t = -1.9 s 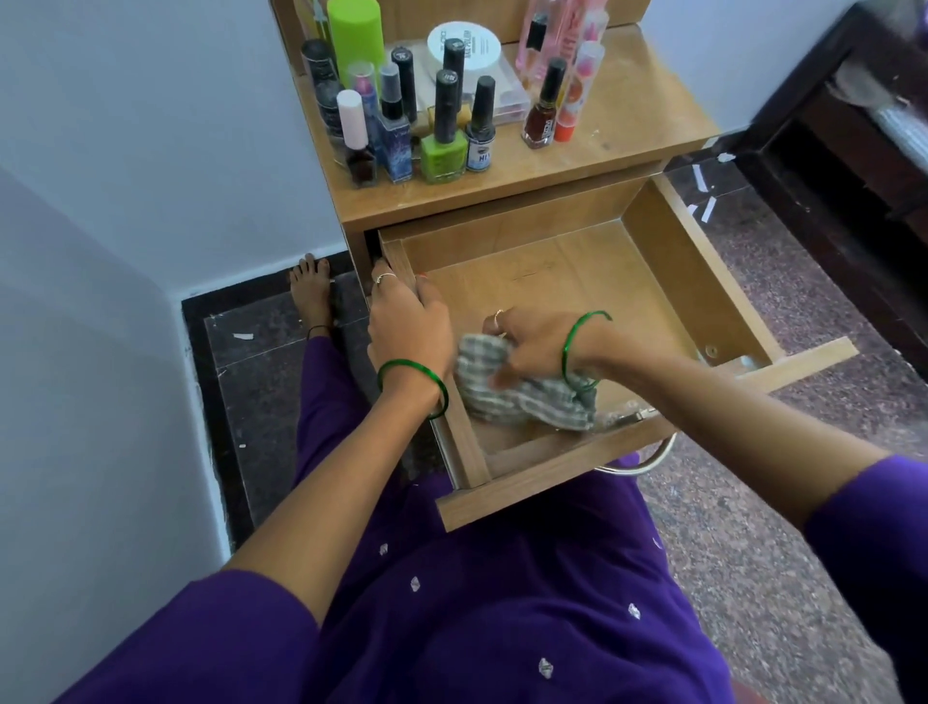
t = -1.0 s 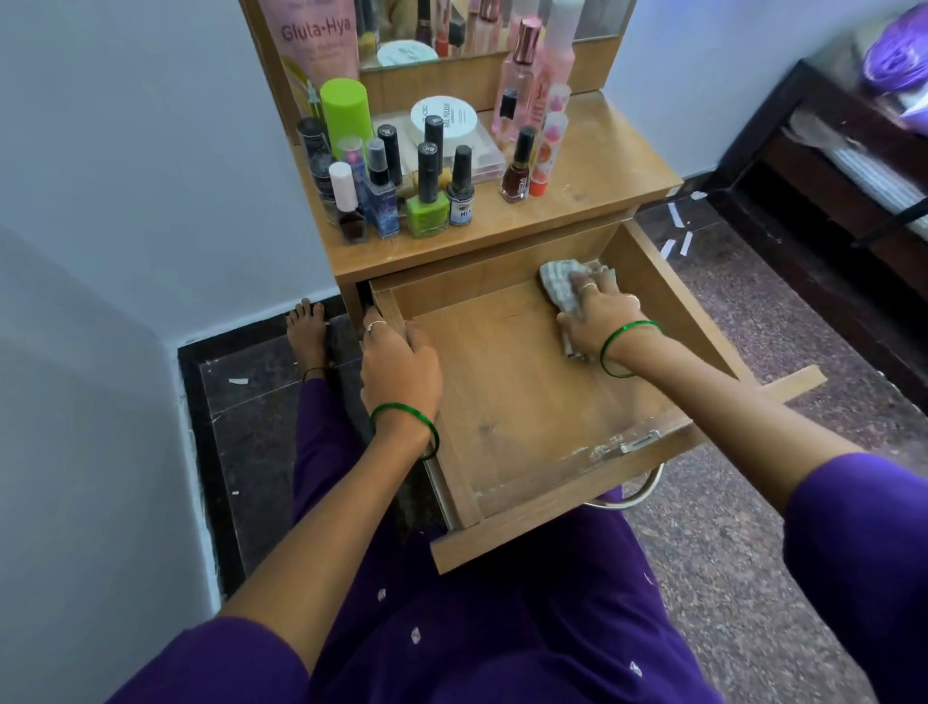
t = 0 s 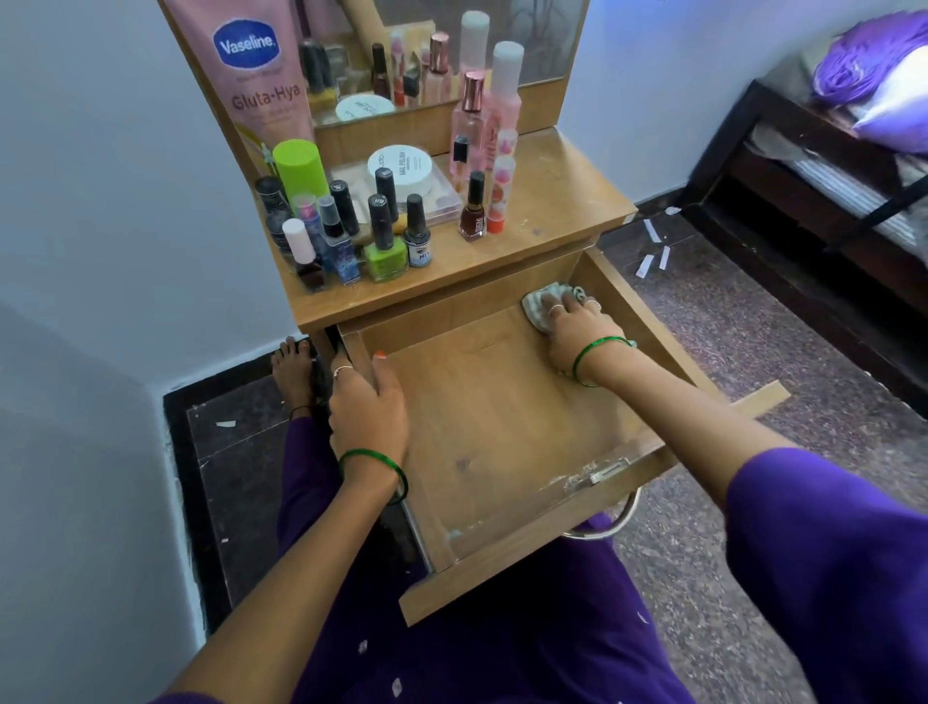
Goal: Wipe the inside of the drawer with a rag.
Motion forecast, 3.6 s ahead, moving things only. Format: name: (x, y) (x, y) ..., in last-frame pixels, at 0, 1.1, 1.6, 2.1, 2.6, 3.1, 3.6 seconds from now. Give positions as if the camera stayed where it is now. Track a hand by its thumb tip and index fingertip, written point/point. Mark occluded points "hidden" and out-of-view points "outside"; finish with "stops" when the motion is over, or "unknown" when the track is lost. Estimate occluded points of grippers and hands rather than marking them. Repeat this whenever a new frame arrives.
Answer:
green checkered rag: (548, 306) (636, 379) (562, 421) (562, 431) (572, 381) (525, 463) (482, 421)
right hand: (564, 333)/(553, 292) (585, 336)/(573, 329) (560, 401)/(558, 398) (534, 382)/(543, 359) (554, 360)/(550, 332) (484, 433)/(492, 416) (491, 414)/(446, 394)

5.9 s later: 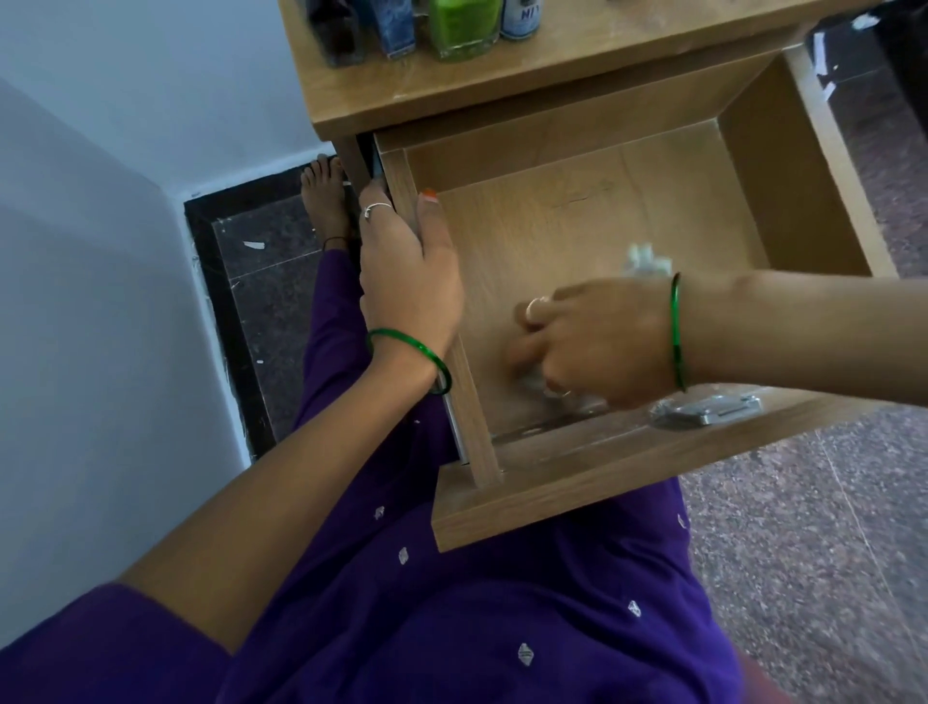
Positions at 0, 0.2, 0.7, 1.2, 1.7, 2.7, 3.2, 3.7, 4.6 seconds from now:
green checkered rag: (566, 392) (583, 363) (609, 371) (572, 377) (646, 321) (559, 354) (759, 326) (757, 343) (812, 331)
left hand: (421, 186)/(391, 177) (420, 184)/(393, 180) (421, 185)/(391, 174) (417, 185)/(402, 189) (420, 182)/(404, 181) (422, 181)/(409, 189) (423, 185)/(407, 187) (421, 183)/(402, 182) (419, 187)/(415, 211)
right hand: (577, 395)/(557, 396) (615, 356)/(583, 389) (644, 380)/(619, 386) (603, 373)/(560, 398) (702, 298)/(645, 329) (602, 329)/(570, 356) (781, 315)/(761, 337) (753, 329)/(745, 336) (789, 302)/(768, 285)

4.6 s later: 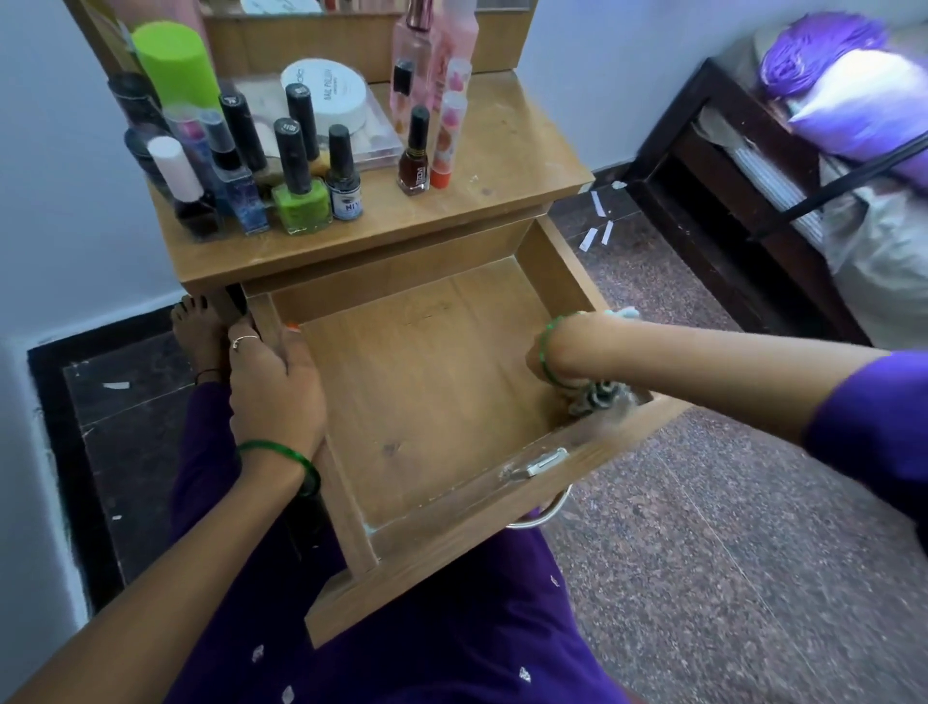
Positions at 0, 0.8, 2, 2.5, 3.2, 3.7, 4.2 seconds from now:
green checkered rag: (597, 393) (591, 398) (535, 405) (519, 401) (508, 343) (572, 371) (604, 172)
right hand: (576, 375)/(566, 365) (558, 365)/(564, 355) (560, 375)/(561, 362) (556, 365)/(553, 355) (526, 317)/(511, 263) (552, 341)/(523, 317) (604, 156)/(598, 92)

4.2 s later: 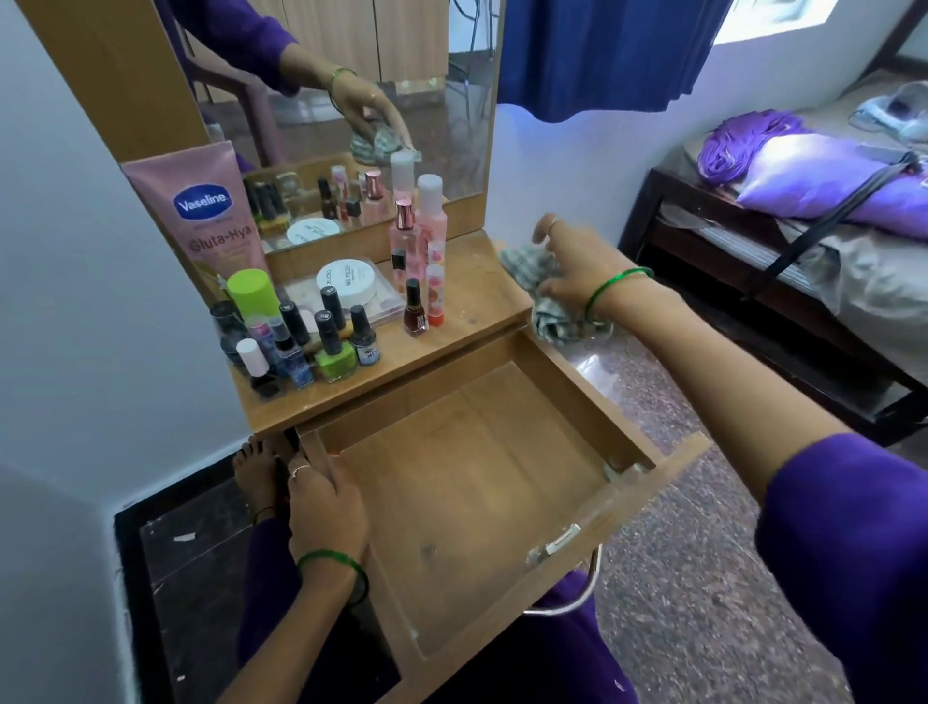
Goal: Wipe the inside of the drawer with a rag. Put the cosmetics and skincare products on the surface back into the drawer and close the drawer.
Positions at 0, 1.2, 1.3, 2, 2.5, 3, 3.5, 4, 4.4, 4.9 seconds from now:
green checkered rag: (548, 298) (471, 244) (469, 246) (453, 272) stops
pink Vaseline tube: (212, 228) (212, 228) (212, 228) (212, 228) (217, 223) (215, 224) (118, 128) (499, 431) (427, 468) (415, 512)
left hand: (330, 450)/(334, 472) (327, 451)/(334, 469) (326, 450)/(332, 469) (328, 451)/(331, 465) (329, 454)/(327, 457) (329, 455)/(325, 453) (329, 454)/(333, 459) (318, 452)/(322, 458) stops
right hand: (553, 281)/(537, 241) (464, 270)/(470, 242) (460, 264)/(469, 246) (260, 110)/(253, 81) (167, 163)/(125, 131) (165, 157)/(162, 143) (107, 33)/(127, 28) (557, 404)/(554, 409) (466, 491)/(491, 449) (459, 518)/(450, 503)

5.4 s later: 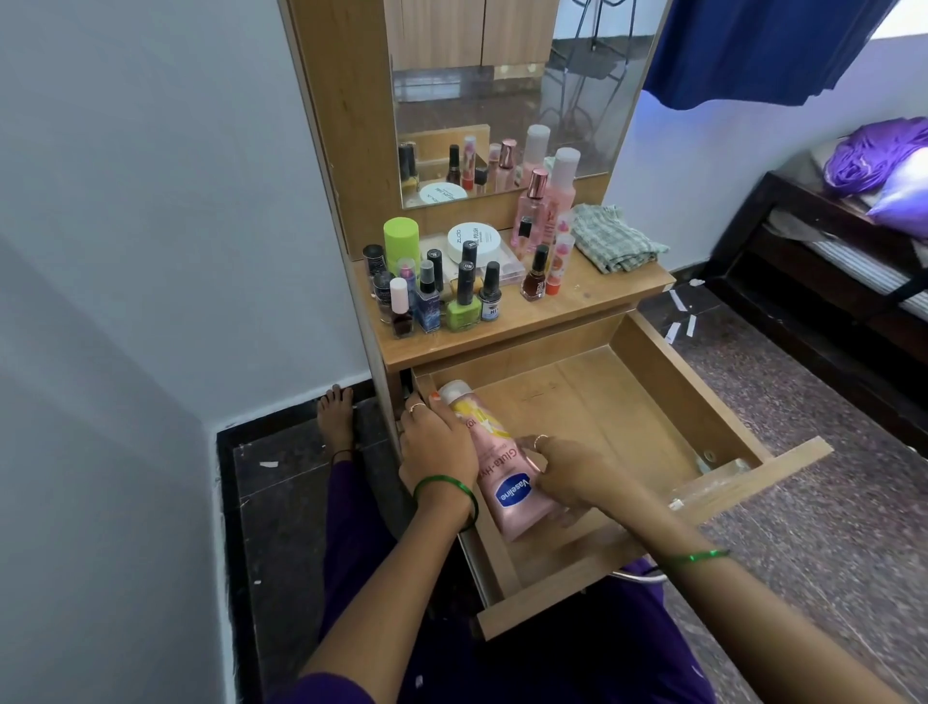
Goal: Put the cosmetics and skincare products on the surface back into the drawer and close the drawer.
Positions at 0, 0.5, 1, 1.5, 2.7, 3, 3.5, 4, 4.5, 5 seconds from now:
pink bottle with white cap: (561, 190) (561, 190) (561, 190) (561, 190) (657, 142) (630, 303) (551, 436) (541, 440) (519, 427) (511, 417)
right hand: (540, 473)/(513, 437) (525, 475)/(512, 437) (542, 434)/(521, 398) (585, 169)/(569, 144) (699, 114)/(681, 80) (656, 256)/(660, 219) (548, 388)/(526, 384) (544, 417)/(521, 394) (542, 458)/(509, 406) (527, 447)/(505, 398)

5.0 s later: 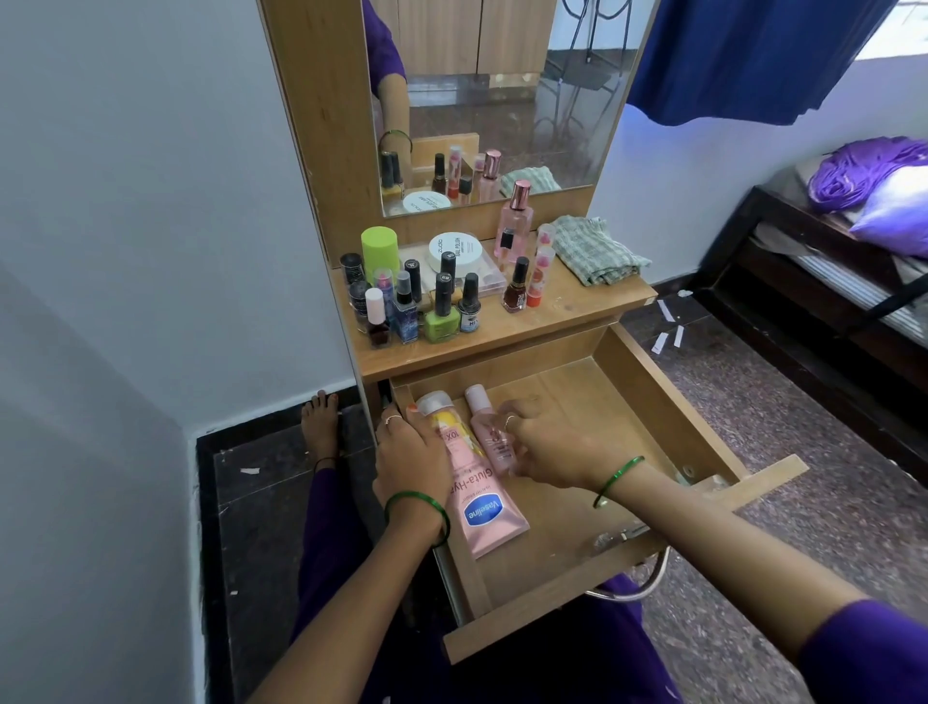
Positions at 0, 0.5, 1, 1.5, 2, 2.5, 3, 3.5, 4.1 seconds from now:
clear pink spray bottle with rose-gold cap: (513, 222) (513, 222) (513, 222) (513, 221) (551, 163) (601, 338) (548, 428) (528, 423) (527, 426)
right hand: (504, 461)/(483, 411) (517, 395)/(506, 369) (538, 184)/(544, 170) (516, 197)/(523, 195) (567, 135)/(570, 130) (617, 300)/(606, 293) (539, 387)/(535, 390) (512, 386)/(506, 386) (533, 461)/(511, 403)

